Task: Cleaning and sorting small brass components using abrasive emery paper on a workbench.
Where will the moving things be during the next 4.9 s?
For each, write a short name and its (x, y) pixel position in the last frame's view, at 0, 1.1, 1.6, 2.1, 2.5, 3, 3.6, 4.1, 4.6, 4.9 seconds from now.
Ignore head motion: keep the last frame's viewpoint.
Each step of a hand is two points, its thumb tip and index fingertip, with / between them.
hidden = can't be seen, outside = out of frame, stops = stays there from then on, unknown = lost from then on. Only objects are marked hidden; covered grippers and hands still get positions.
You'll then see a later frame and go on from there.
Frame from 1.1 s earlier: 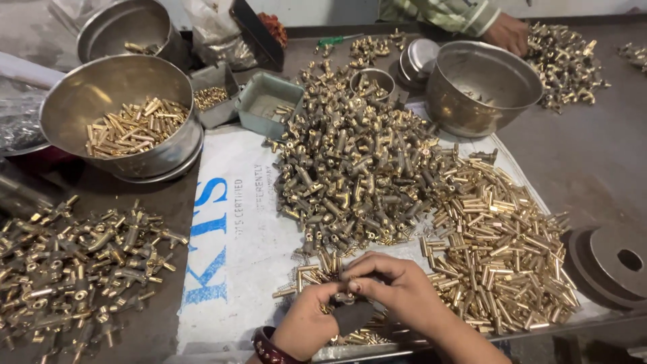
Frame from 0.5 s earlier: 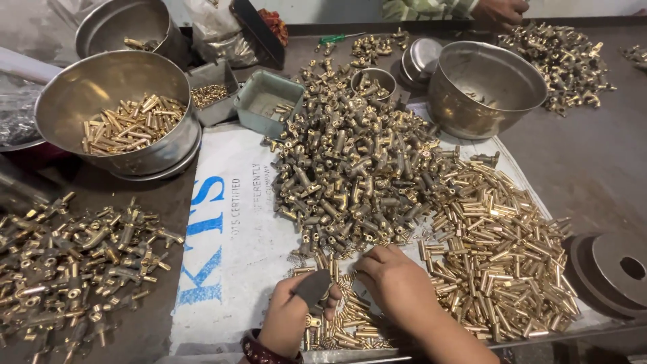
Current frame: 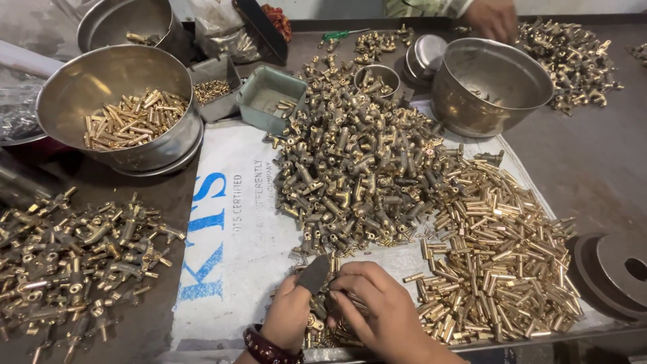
dark emery paper piece: (313, 274) (341, 293) (315, 293) hidden hidden hidden (370, 359) (363, 340) (345, 313) (348, 317)
small brass valve fitting: (319, 306) (360, 262) (302, 275) (326, 309) (344, 336) outside (359, 338) (354, 320) (335, 298) (338, 301)
left hand: (318, 265)/(338, 279) (341, 297)/(359, 268) (319, 287)/(326, 261) outside outside outside (371, 354)/(371, 338) (368, 343)/(368, 333) (346, 319)/(354, 294) (348, 318)/(358, 291)
right hand: (337, 297)/(338, 284) (391, 263)/(387, 251) (356, 260)/(359, 252) (328, 288)/(322, 273) (340, 299)/(332, 281) (347, 296)/(345, 285) (356, 284)/(358, 274) (358, 279)/(356, 261) (359, 294)/(361, 282) (362, 291)/(355, 278)

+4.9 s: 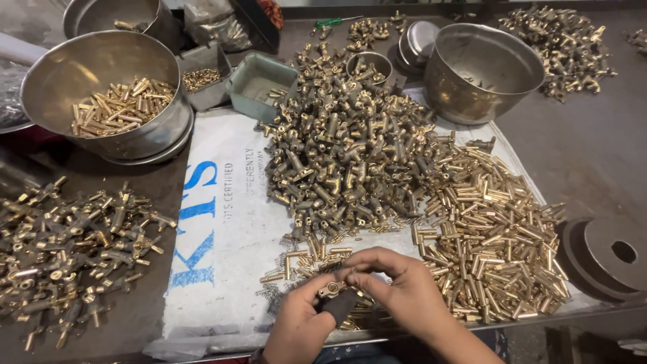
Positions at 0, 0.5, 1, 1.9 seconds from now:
dark emery paper piece: (341, 305) (334, 303) (315, 289) (326, 298)
small brass valve fitting: (331, 289) (325, 284) (305, 274) (320, 280)
left hand: (341, 306)/(351, 280) (343, 297)/(347, 280) (322, 285)/(327, 262) (334, 294)/(338, 269)

